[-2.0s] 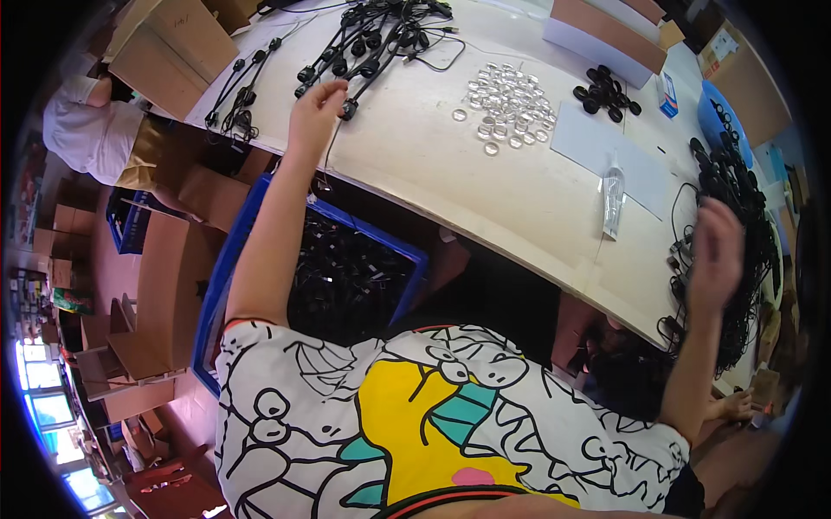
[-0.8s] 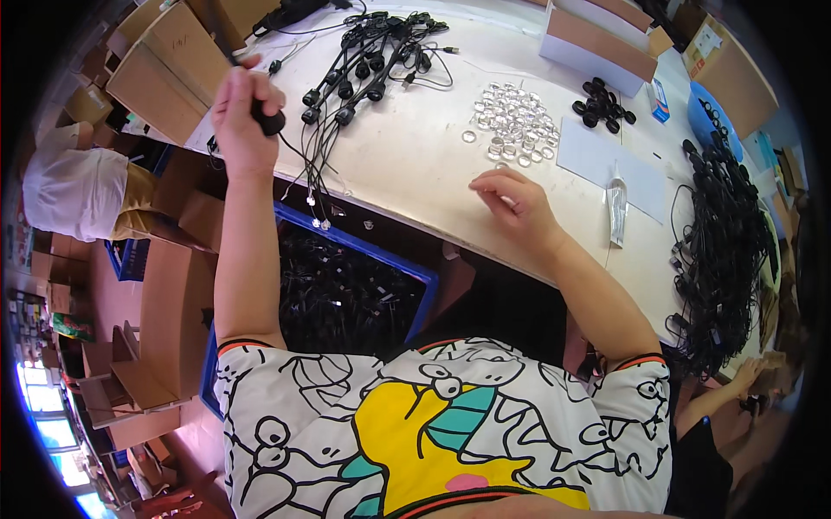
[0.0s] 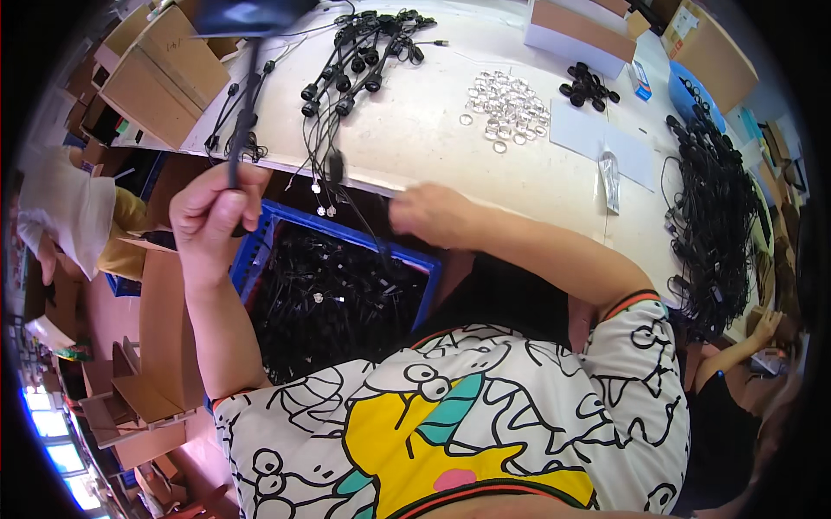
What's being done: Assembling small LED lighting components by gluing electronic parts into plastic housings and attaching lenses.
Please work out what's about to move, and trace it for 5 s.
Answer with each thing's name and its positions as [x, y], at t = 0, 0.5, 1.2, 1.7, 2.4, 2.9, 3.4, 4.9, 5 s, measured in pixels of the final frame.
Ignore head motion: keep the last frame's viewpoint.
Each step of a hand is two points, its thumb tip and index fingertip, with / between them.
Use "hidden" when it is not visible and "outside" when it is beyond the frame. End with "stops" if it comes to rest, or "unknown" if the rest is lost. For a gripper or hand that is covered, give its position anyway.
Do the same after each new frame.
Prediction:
black gooseneck LED lamp with cable: [236, 208] [460, 236] [435, 196] [417, 198] [447, 171] [393, 146] [525, 244] [511, 288] [513, 289]
left hand: [239, 195]/[258, 175] [448, 232]/[457, 222] [392, 173]/[445, 159] [418, 173]/[439, 175] [455, 177]/[460, 148] [395, 151]/[406, 115] [531, 262]/[539, 229] [510, 278]/[518, 296] [507, 271]/[517, 293]
right hand: [407, 230]/[405, 228] [571, 318]/[577, 291] [526, 300]/[521, 297] [501, 306]/[505, 305] [532, 299]/[533, 298] [538, 318]/[536, 310] [554, 216]/[545, 201] [534, 284]/[536, 276] [536, 284]/[538, 276]

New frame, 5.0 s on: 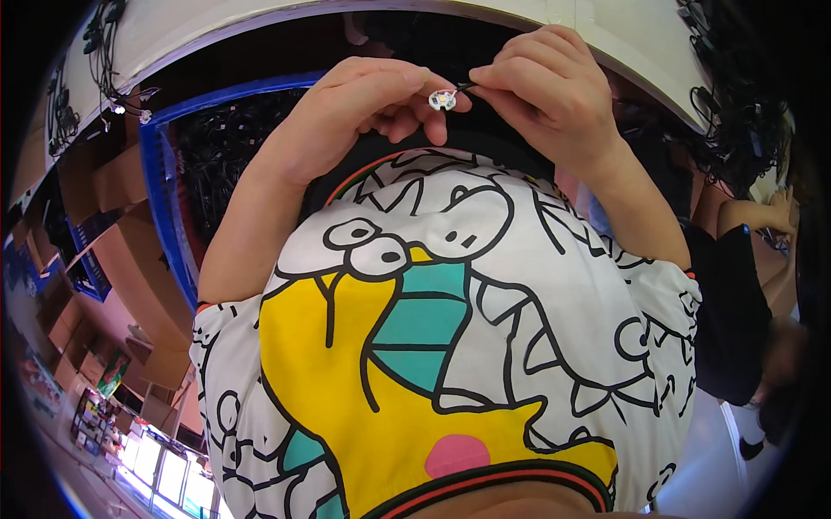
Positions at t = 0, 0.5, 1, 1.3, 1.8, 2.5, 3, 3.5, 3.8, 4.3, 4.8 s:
black gooseneck LED lamp with cable: [445, 99] [452, 103] [462, 100] [472, 82] [491, 92] [519, 105] [527, 97] [526, 104] [519, 107] [519, 109] [522, 99]
left hand: [421, 74]/[453, 104] [435, 95]/[459, 123] [455, 108]/[473, 131] [459, 97]/[474, 116] [472, 109]/[483, 112] [498, 121]/[504, 119] [510, 113]/[520, 109] [508, 124]/[518, 123] [498, 118]/[509, 108] [509, 104]/[516, 151] [510, 101]/[530, 125]
right hand: [485, 87]/[485, 75] [490, 92]/[490, 72] [493, 94]/[492, 75] [512, 90]/[498, 60] [518, 102]/[508, 80] [534, 123]/[535, 112] [547, 102]/[543, 82] [551, 111]/[540, 96] [542, 114]/[533, 95] [540, 118]/[533, 91] [545, 110]/[535, 84]

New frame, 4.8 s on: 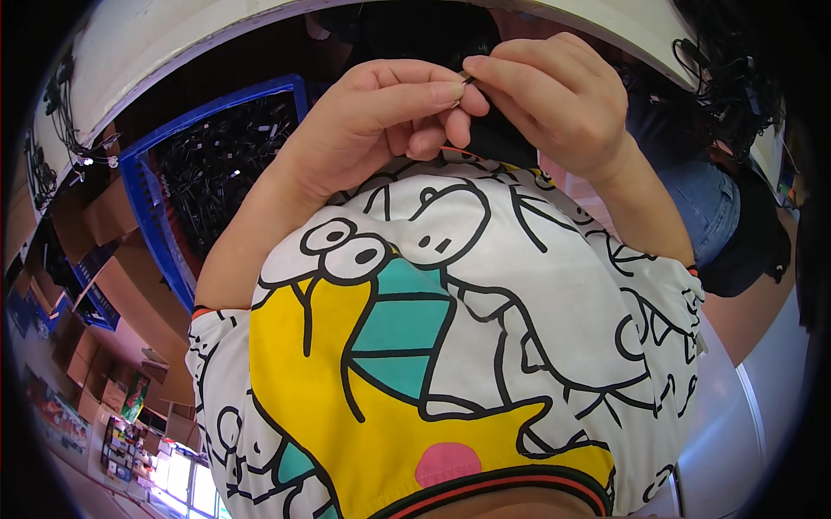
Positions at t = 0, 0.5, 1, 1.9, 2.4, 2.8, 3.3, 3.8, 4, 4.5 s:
black gooseneck LED lamp with cable: [465, 79] [477, 89] [485, 98] [488, 99] [486, 100] [441, 76] [406, 57] [401, 70] [403, 74] [419, 80]
left hand: [450, 84]/[478, 105] [473, 104]/[489, 107] [473, 123]/[484, 128] [469, 114]/[480, 108] [466, 112]/[481, 123] [391, 35]/[411, 71] [386, 62]/[383, 54] [385, 69]/[385, 71] [384, 74]/[385, 71] [404, 71]/[402, 78]
right hand: [496, 85]/[475, 60] [499, 99]/[499, 88] [545, 53]/[545, 45] [509, 96]/[513, 92] [514, 70]/[510, 52] [466, 80]/[463, 66] [435, 63]/[432, 49] [424, 60]/[424, 72] [420, 64]/[426, 77] [442, 69]/[446, 82]

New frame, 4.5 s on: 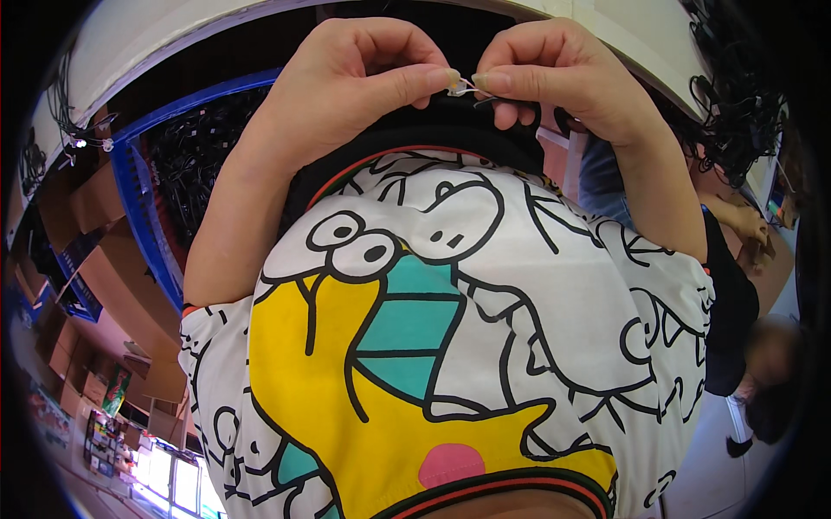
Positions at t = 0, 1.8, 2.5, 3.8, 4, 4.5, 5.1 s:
black gooseneck LED lamp with cable: [460, 87] [477, 91] [488, 87] [496, 20] [483, 26] [461, 41] [382, 24]
left hand: [449, 77]/[441, 81] [463, 87]/[452, 89] [470, 74]/[466, 75] [479, 15]/[486, 33] [469, 23]/[473, 40] [443, 41]/[452, 51] [425, 72]/[415, 14]
right hand: [486, 80]/[484, 92] [504, 84]/[500, 89] [499, 86]/[495, 95] [534, 55]/[523, 38] [524, 59]/[507, 43] [488, 46]/[471, 27] [485, 53]/[483, 29]

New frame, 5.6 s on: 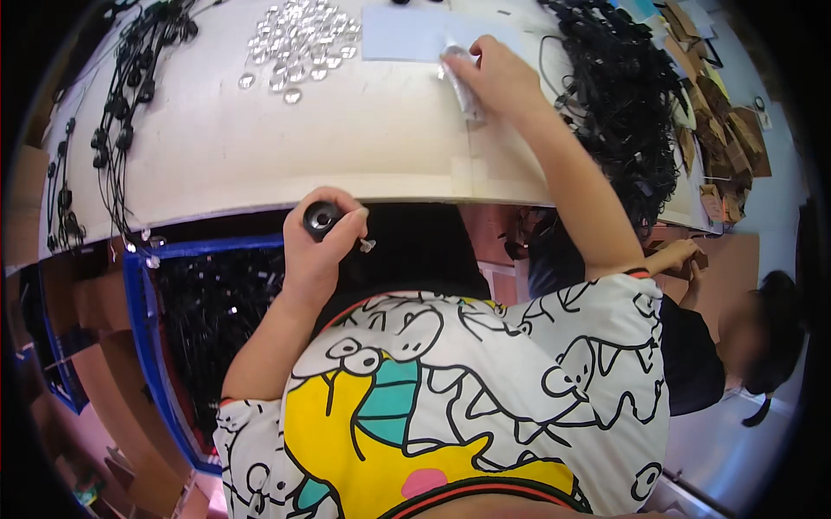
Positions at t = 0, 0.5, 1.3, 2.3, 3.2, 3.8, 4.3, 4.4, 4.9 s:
black gooseneck LED lamp with cable: [322, 221] [332, 236] [337, 260] [343, 247] [350, 246] [346, 242] [338, 226] [351, 232] [332, 230]
silver glue tube: [464, 84] [417, 235] [376, 267] [389, 258] [416, 277] [416, 270] [453, 191] [460, 127] [483, 89]
left hand: [363, 216]/[356, 216] [380, 247]/[371, 222] [380, 263]/[365, 249] [387, 259]/[377, 237] [367, 260]/[375, 237] [369, 260]/[376, 233] [374, 254]/[374, 211] [366, 260]/[379, 203] [364, 252]/[347, 181]
right hand: [454, 58]/[475, 54] [408, 195]/[419, 198] [374, 255]/[386, 246] [384, 242]/[396, 239] [381, 250]/[405, 268] [370, 253]/[384, 267] [433, 157]/[442, 186] [455, 93]/[457, 115] [402, 282]/[388, 252]

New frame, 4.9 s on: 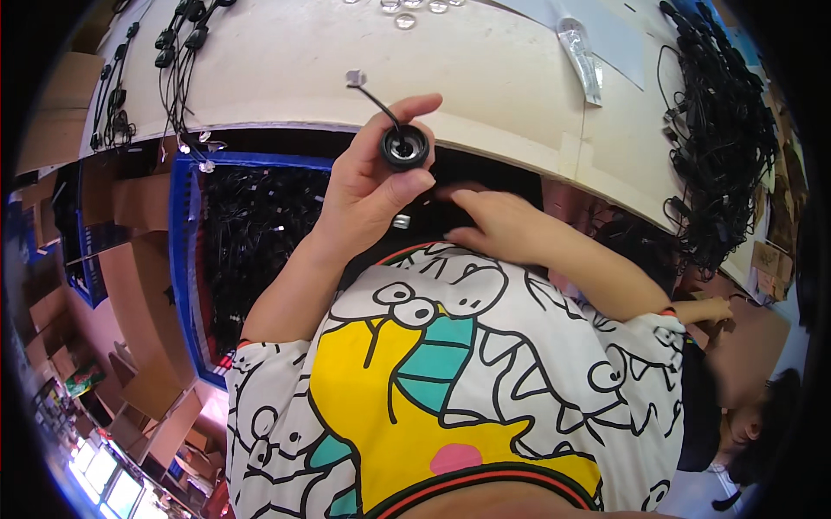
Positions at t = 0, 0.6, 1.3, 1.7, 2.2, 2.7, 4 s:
black gooseneck LED lamp with cable: [404, 147] [356, 127] [400, 126] [400, 144] [368, 134] [356, 122] [396, 187]
left hand: [434, 178]/[430, 101] [358, 145]/[349, 81] [430, 166]/[419, 97] [435, 177]/[424, 109] [380, 153]/[365, 90] [383, 134]/[369, 76] [389, 200]/[416, 188]
right hand: [457, 232]/[449, 198] [397, 223]/[375, 214] [414, 188]/[407, 181] [420, 190]/[424, 187] [397, 224]/[386, 200] [417, 184]/[408, 172] [430, 214]/[430, 212]

